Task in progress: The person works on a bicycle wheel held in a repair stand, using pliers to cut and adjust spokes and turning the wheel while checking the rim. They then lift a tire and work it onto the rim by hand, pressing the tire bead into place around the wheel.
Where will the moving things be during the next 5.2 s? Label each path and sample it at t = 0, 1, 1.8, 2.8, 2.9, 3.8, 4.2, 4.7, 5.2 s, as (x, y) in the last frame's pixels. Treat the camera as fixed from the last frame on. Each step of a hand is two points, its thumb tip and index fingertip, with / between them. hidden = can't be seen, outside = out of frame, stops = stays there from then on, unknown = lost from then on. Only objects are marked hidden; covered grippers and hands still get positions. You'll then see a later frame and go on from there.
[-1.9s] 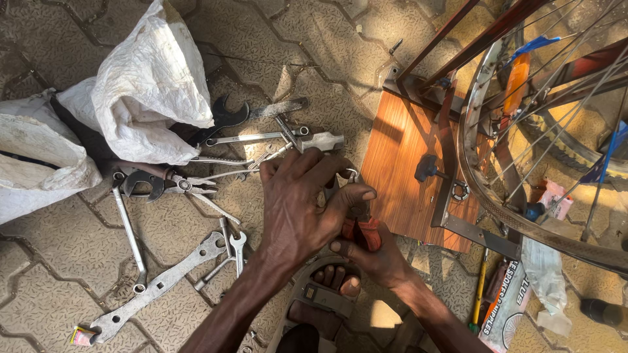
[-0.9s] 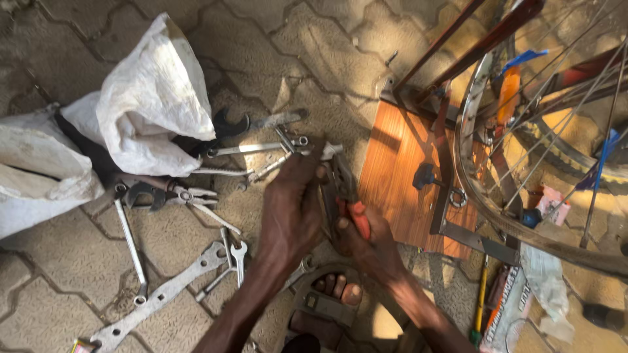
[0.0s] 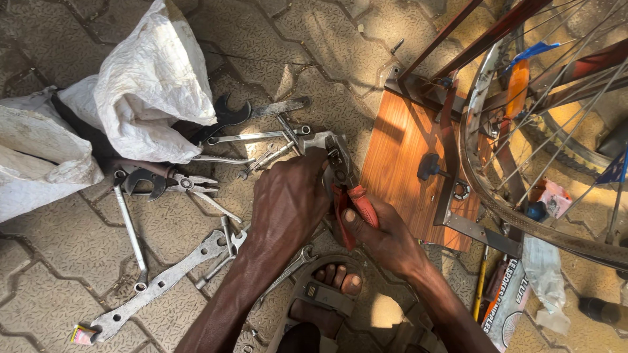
red-handled pliers: (349, 192) (356, 190) (356, 189) (352, 189) (351, 189) (359, 183) (358, 185) (361, 184) (367, 182)
metal spoke with hooked end: (328, 154) (329, 157) (330, 158) (322, 129) (321, 126) (336, 147) (335, 151) (336, 149) (341, 146)
left hand: (304, 179)/(319, 164) (321, 160)/(330, 167) (331, 161)/(336, 172) (321, 134)/(335, 139) (318, 131)/(332, 133) (330, 145)/(334, 166) (332, 153)/(337, 170) (335, 149)/(339, 164) (341, 148)/(345, 162)
right hand: (346, 215)/(341, 211) (348, 212)/(344, 202) (348, 209)/(348, 193) (344, 203)/(339, 190) (345, 202)/(341, 192) (352, 201)/(350, 182) (352, 205)/(349, 190) (352, 204)/(352, 188) (354, 198)/(361, 192)

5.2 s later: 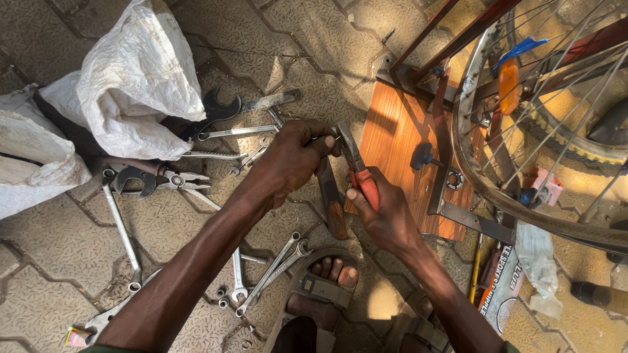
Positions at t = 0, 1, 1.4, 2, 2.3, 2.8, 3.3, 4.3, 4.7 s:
red-handled pliers: (361, 175) (339, 177) (344, 161) (350, 193) stops
metal spoke with hooked end: (335, 139) (307, 162) (319, 146) (313, 163) (310, 165) (307, 167) (302, 177) outside outside
left hand: (335, 140)/(339, 155) (301, 85)/(315, 90) (297, 84)/(314, 77) (278, 84)/(296, 95) (280, 82)/(295, 96) (282, 59)/(298, 80) (293, 95)/(307, 114) (427, 60)/(424, 65) (483, 40)/(445, 39)
right hand: (349, 191)/(356, 184) (333, 194)/(336, 187) (334, 178)/(317, 182) (322, 185)/(310, 190) (320, 186)/(309, 193) (313, 189)/(297, 195) (304, 184)/(291, 176) outside outside

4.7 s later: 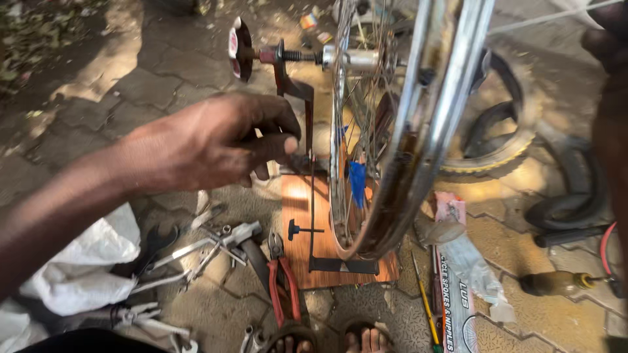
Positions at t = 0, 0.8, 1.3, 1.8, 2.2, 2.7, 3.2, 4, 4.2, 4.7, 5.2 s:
metal spoke with hooked end: (574, 12) (497, 46) (496, 52) (497, 53) (547, 57) (300, 214) (185, 124) (227, 116) (231, 116) (219, 113) (194, 90)
bicycle wheel with orange reflector: (397, 98) (312, 89) (306, 88) (308, 88) (312, 96) (395, 83) (352, 85) (353, 89) (348, 80) (347, 80) (347, 85)
left hand: (290, 143)/(285, 142) (314, 171)/(303, 134) (309, 160)/(299, 139) (308, 150)/(310, 140) (301, 148)/(310, 144) (347, 189)/(329, 157) (140, 131)/(125, 123) (207, 120)/(208, 116) (211, 119)/(212, 114) (198, 114)/(198, 107) (178, 88)/(169, 76)
right hand: (576, 34)/(586, 26) (528, 47)/(537, 50) (509, 49)/(515, 51) (510, 48)/(518, 50) (552, 51)/(548, 48) (361, 228)/(368, 185) (334, 261)/(341, 181) (343, 263)/(336, 197) stops

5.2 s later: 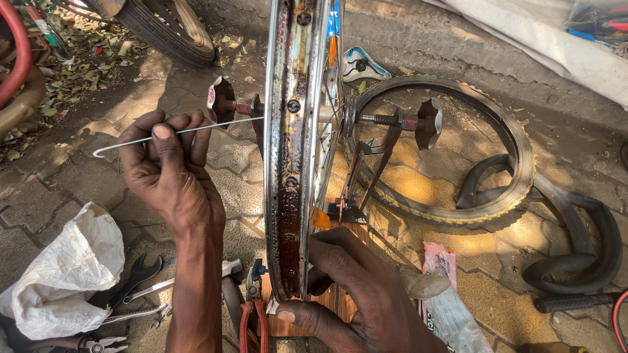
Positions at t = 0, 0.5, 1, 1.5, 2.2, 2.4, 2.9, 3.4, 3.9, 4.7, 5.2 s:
metal spoke with hooked end: (179, 132) (241, 147) (257, 132) (259, 128) (267, 125) (267, 126) (257, 128) (266, 115) (270, 118) (293, 111) (340, 95)
bicycle wheel with orange reflector: (302, 135) (313, 124) (318, 121) (324, 121) (335, 119) (340, 119) (334, 120) (341, 133) (347, 142) (368, 145) (360, 130)
left hand: (163, 130)/(157, 120) (219, 150)/(224, 150) (247, 130)/(250, 133) (240, 126)/(246, 134) (244, 125)/(248, 134) (246, 126)/(248, 136) (246, 124)/(250, 126) (250, 117)/(254, 126) (220, 126)/(223, 131) (242, 122)/(245, 130) (283, 142)/(304, 142)
right hand: (286, 311)/(293, 241) (291, 299)/(296, 232) (341, 244)/(334, 202) (353, 104)/(357, 93) (348, 110)/(344, 105) (356, 117)/(342, 105) (355, 102)/(344, 93) (350, 88)/(349, 100) (356, 100)/(348, 93) (387, 99)/(393, 100) (431, 77)/(435, 73)

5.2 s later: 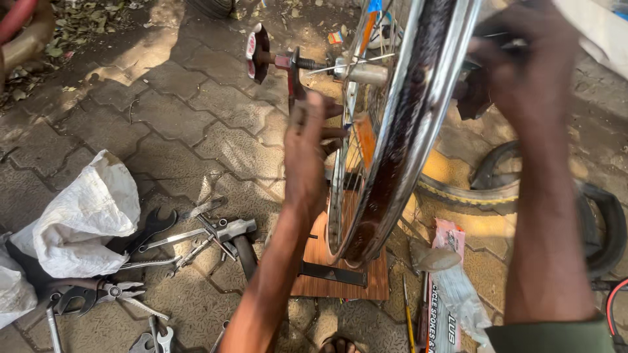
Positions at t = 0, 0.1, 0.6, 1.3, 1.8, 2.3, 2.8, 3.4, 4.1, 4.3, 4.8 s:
metal spoke with hooked end: (373, 59) (400, 53) (448, 43) (478, 39) (493, 9) (455, 5) (438, 6) outside outside outside outside
bicycle wheel with orange reflector: (392, 98) (399, 97) (432, 91) (447, 102) (454, 93) (465, 83) (472, 81) (487, 100) (481, 94) (476, 86) (475, 83)
left hand: (312, 104)/(330, 107) (345, 114)/(344, 109) (365, 147)/(373, 150) (378, 145)/(385, 151) (378, 143)/(379, 143) (373, 133)/(358, 121) (402, 57)/(403, 29) (419, 30)/(421, 23) (423, 19)/(427, 14) (421, 15)/(426, 9) (417, 14)/(423, 3)
right hand: (474, 48)/(480, 43) (500, 46)/(509, 36) (553, 17)/(561, 27) outside/(582, 0) outside outside outside outside outside outside outside

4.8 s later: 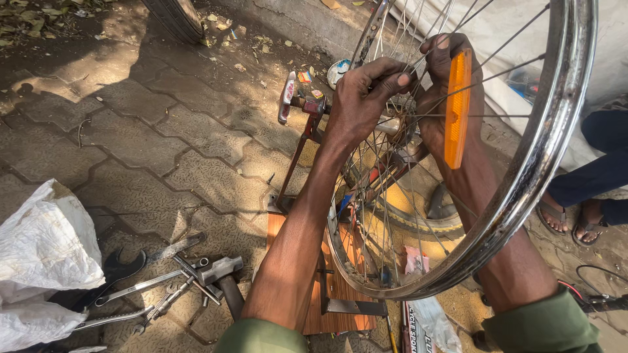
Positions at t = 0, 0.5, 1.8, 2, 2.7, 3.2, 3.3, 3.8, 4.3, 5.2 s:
metal spoke with hooked end: (425, 57) (423, 53) (423, 49) (425, 49) (419, 46) (420, 46) (417, 45) (416, 48) stops
left hand: (407, 78)/(408, 69) (403, 77)/(398, 69) (414, 50)/(415, 43) (411, 50)/(413, 45) (408, 48)/(417, 50) (407, 50)/(414, 61) (406, 47)/(413, 54) (406, 48)/(414, 53) (408, 52)/(412, 49) (399, 51)/(383, 39)
right hand: (447, 47)/(442, 55) (442, 38)/(431, 47) (445, 41)/(430, 36) (442, 41)/(439, 32) (473, 32)/(431, 34) (436, 69)/(436, 35) (430, 61)/(434, 33) (420, 59)/(431, 37) (419, 69)/(432, 40) (416, 69)/(429, 57)

